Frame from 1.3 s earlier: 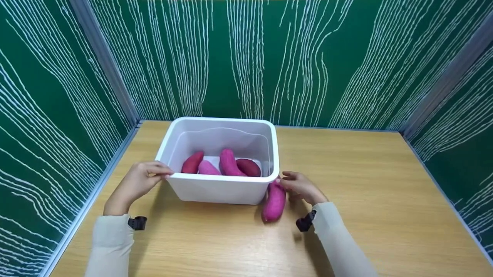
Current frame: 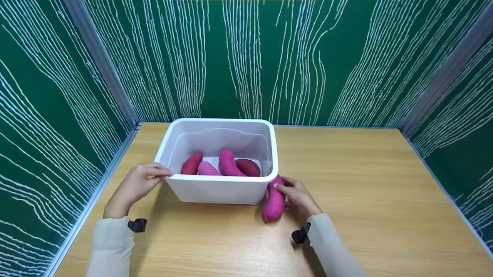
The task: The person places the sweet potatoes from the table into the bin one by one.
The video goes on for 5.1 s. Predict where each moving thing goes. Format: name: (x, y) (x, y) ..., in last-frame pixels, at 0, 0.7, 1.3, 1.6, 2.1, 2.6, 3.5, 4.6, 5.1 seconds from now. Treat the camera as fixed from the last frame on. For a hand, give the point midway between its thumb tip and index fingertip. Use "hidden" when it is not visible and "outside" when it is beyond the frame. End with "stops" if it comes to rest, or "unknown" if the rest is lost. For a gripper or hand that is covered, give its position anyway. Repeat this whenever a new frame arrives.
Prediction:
long curved magenta sweet potato: (276, 197) (275, 197) (277, 195) (279, 194) (284, 188) (289, 180) (296, 167) (298, 147) (295, 140)
right hand: (287, 180) (288, 179) (290, 180) (292, 179) (296, 175) (302, 169) (309, 156) (312, 136) (307, 128)

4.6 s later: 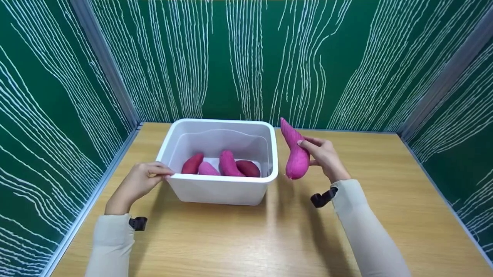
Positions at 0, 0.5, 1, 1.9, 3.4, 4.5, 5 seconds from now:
long curved magenta sweet potato: (297, 149) (295, 142) (289, 136) (269, 130) (253, 142) (253, 142) (226, 168)
right hand: (311, 138) (307, 131) (300, 125) (280, 118) (259, 130) stops

